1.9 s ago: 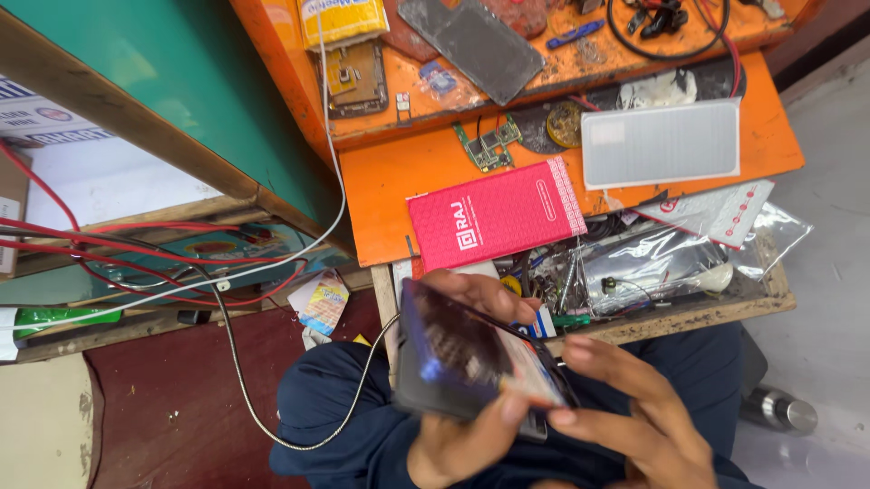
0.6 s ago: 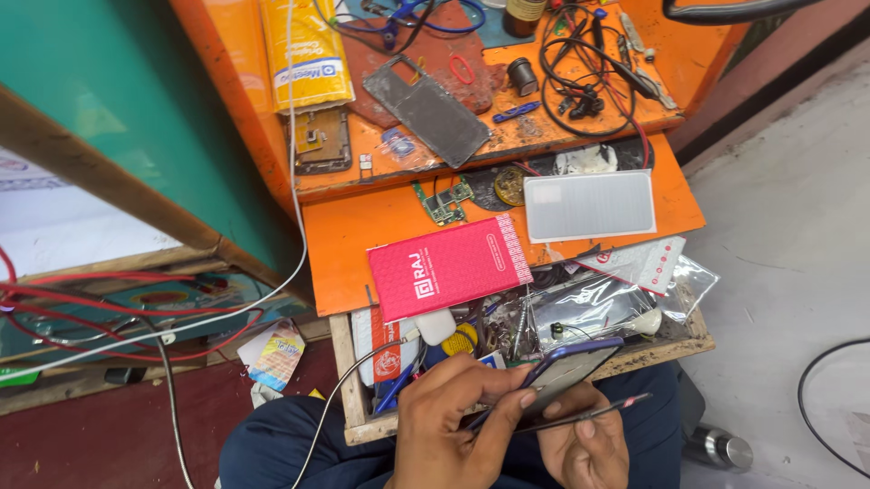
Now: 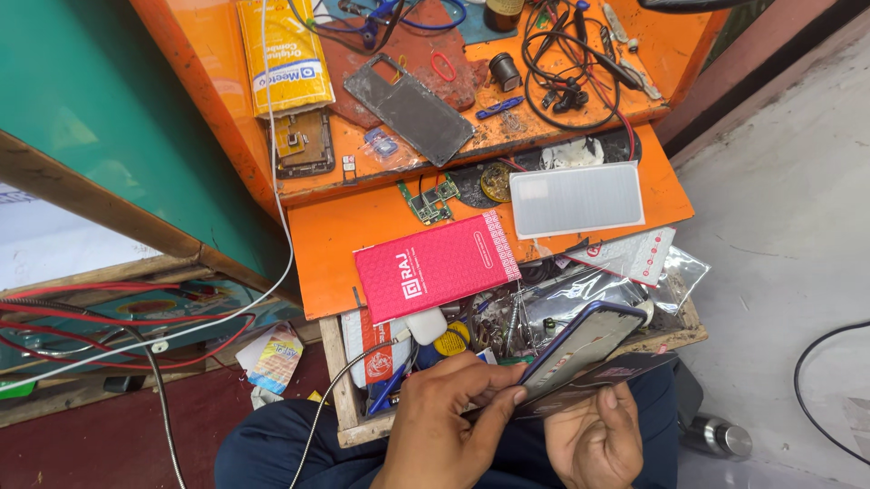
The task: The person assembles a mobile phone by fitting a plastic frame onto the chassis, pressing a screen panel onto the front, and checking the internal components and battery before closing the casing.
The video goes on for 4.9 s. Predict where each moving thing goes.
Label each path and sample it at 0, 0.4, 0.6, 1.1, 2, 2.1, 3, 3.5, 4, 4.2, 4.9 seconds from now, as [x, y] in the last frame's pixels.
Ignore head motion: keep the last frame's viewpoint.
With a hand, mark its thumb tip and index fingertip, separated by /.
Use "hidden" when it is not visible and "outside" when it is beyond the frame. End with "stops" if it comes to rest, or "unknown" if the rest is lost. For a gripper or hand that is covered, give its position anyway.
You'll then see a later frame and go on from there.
blue phone chassis with battery: [571, 356] [583, 352] [571, 354] [587, 326] [620, 340] [623, 336] [603, 308] [621, 330] [677, 366] [691, 378] [690, 360]
black RAJ screen panel: [591, 383] [605, 374] [595, 375] [615, 352] [640, 383] [643, 379] [640, 329] [654, 341] [700, 381] [717, 398] [719, 374]
left hand: [516, 397]/[518, 375] [530, 391]/[529, 367] [527, 385]/[525, 356] [516, 398]/[515, 378] [521, 386]/[521, 370] [522, 384]/[523, 369] [545, 403]/[550, 348] [544, 400]/[548, 351] [543, 411]/[542, 391] [544, 419]/[546, 398] [559, 402]/[557, 378]
right hand: [612, 395]/[594, 357] [621, 389]/[599, 350] [610, 390]/[587, 352] [643, 354]/[609, 326] [668, 400]/[655, 346] [670, 397]/[654, 347] [688, 338]/[655, 291] [708, 351]/[662, 301] [748, 398]/[668, 364] [766, 420]/[693, 379] [770, 388]/[710, 365]

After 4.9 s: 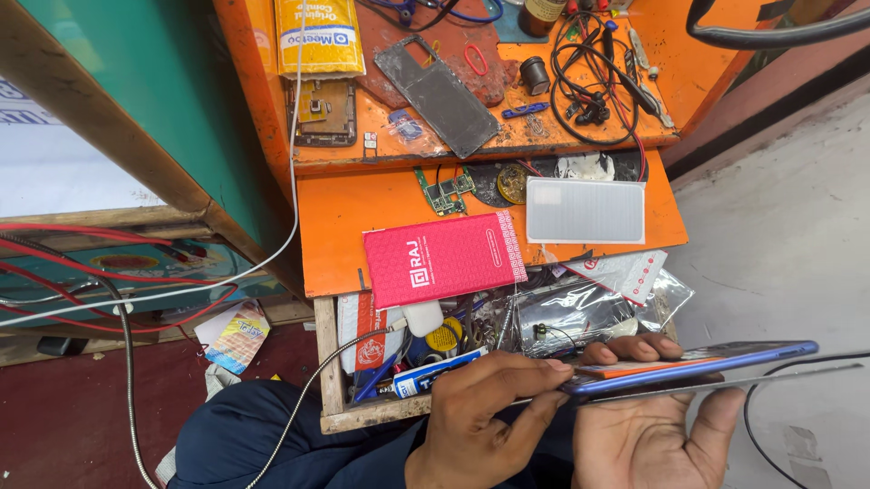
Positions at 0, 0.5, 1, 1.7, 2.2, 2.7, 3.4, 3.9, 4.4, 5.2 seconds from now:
blue phone chassis with battery: [687, 367] [655, 342] [640, 320] [668, 354] [681, 391] [692, 410] [678, 394] [647, 369] [593, 334] [610, 342]
black RAJ screen panel: [707, 383] [680, 358] [660, 338] [698, 375] [726, 421] [737, 446] [721, 424] [690, 397] [626, 343] [641, 351]
left hand: [557, 397]/[560, 372] [548, 375]/[544, 354] [550, 368]/[542, 346] [549, 370]/[550, 359] [571, 434]/[573, 422] [576, 457]/[573, 446] [581, 451]/[584, 440] [565, 419]/[567, 411] [570, 393]/[559, 378] [569, 400]/[570, 388]
right hand: [752, 400]/[700, 374] [713, 364]/[676, 333] [692, 347]/[656, 314] [701, 366]/[666, 333] [683, 354]/[681, 378] [687, 389]/[691, 419] [678, 357]/[676, 382] [652, 345]/[644, 355] [615, 324]/[596, 317] [621, 331]/[608, 323]

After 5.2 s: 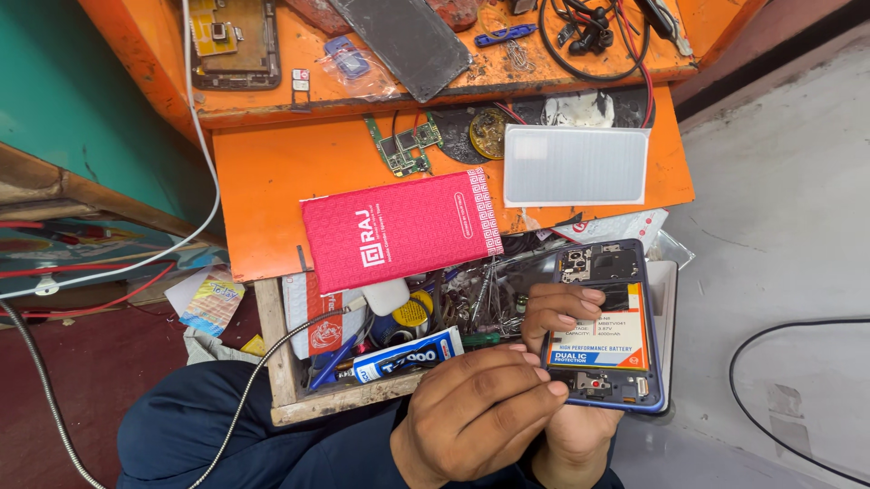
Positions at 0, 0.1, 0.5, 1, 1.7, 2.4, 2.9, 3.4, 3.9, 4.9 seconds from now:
blue phone chassis with battery: [605, 326] [608, 326] [584, 310] [584, 302] [595, 310] [593, 297] [595, 303] [588, 305] [585, 305] [564, 300]
black RAJ screen panel: [639, 333] [641, 333] [621, 319] [619, 312] [631, 321] [628, 307] [634, 313] [625, 312] [620, 310] [599, 305]
left hand: [553, 395]/[555, 386] [545, 392]/[556, 383] [536, 355]/[523, 365] [533, 355]/[523, 338] [524, 344]/[522, 335] [527, 345]/[527, 326] [526, 353]/[533, 337] [553, 376]/[551, 365] [553, 383]/[554, 372] [537, 362]/[529, 351]
right hand: [617, 309]/[604, 300] [618, 308]/[605, 300] [610, 301]/[591, 285] [612, 305]/[589, 277] [629, 316]/[597, 287] [627, 304]/[598, 278] [626, 302]/[600, 277] [600, 292]/[585, 290] [592, 293]/[576, 290] [583, 296]/[562, 282]

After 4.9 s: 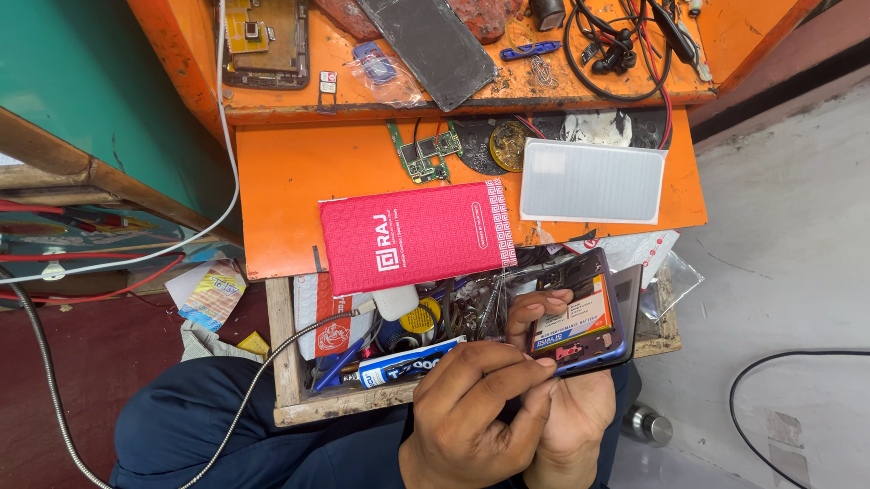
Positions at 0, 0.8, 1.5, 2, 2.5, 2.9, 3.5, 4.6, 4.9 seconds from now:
blue phone chassis with battery: [575, 314] [559, 310] [621, 331] [640, 338] [630, 380] [645, 379] [660, 361] [552, 321] [533, 319]
black RAJ screen panel: [608, 321] [581, 314] [658, 354] [649, 376] [621, 421] [637, 421] [669, 400] [525, 354] [488, 335]
left hand: [547, 375]/[541, 364] [534, 367]/[525, 351] [531, 372]/[532, 355] [516, 382]/[516, 351] [513, 390]/[517, 363] [514, 394]/[526, 371] [512, 388]/[517, 363] [550, 397]/[499, 289] [547, 386]/[449, 275]
right hand: [592, 310]/[572, 295] [569, 314]/[550, 293] [647, 352]/[612, 314] [666, 381]/[610, 366] [581, 385]/[603, 344] [610, 388]/[617, 356] [682, 407]/[628, 383] [533, 353]/[527, 322] [500, 345]/[511, 315]

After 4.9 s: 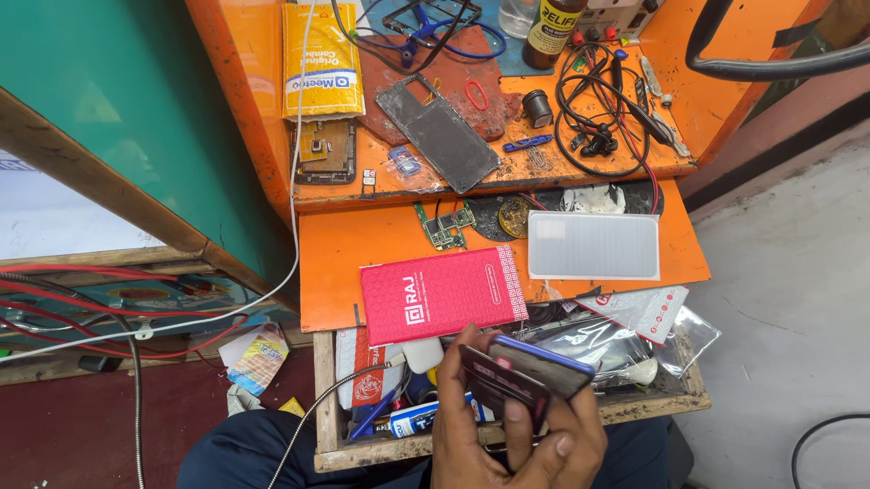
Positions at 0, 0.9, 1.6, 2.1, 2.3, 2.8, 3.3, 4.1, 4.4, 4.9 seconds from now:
blue phone chassis with battery: [544, 368] [502, 347] [503, 444] outside outside outside outside outside [513, 432] [442, 396]
black RAJ screen panel: [504, 384] [471, 360] [478, 444] [494, 474] [495, 472] outside outside outside [491, 444] [414, 412]
left hand: [558, 428]/[466, 330] [522, 378]/[472, 313] outside/[510, 378] outside/[531, 448] outside/[529, 447] outside/[519, 460] outside/[516, 470] outside/[516, 454] outside/[525, 401] [395, 374]/[430, 318]
right hand: [518, 396]/[526, 367] [455, 378]/[460, 340] [560, 420]/[563, 387] [554, 478]/[563, 447] [550, 475]/[563, 450] outside/[572, 478] outside outside [596, 442]/[612, 404] outside/[523, 425]

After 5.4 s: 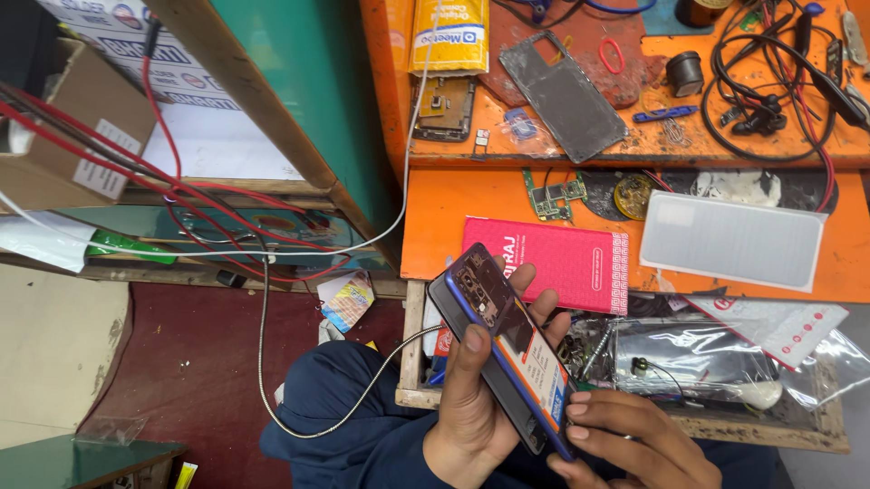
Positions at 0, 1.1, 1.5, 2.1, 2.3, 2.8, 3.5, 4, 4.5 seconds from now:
blue phone chassis with battery: [513, 349] [512, 334] [525, 334] [538, 333] [546, 337] [548, 323] [559, 299] [558, 305] [595, 325]
black RAJ screen panel: [485, 364] [483, 345] [501, 350] [515, 349] [521, 345] [531, 331] [552, 299] [551, 305] [590, 325]
left hand: [468, 332]/[498, 268] [518, 329]/[475, 277] [559, 348]/[487, 289] [578, 361]/[503, 294] [589, 367]/[513, 297] [594, 349]/[510, 276] [585, 330]/[501, 260] [592, 335]/[515, 257] [617, 359]/[548, 267]
right hand: [552, 444]/[578, 423] [574, 402]/[589, 385] [573, 386]/[591, 373] [578, 384]/[601, 371] [581, 386]/[602, 381] [588, 381]/[606, 360] [597, 370]/[600, 336] [600, 375]/[608, 333] [635, 360]/[622, 350]

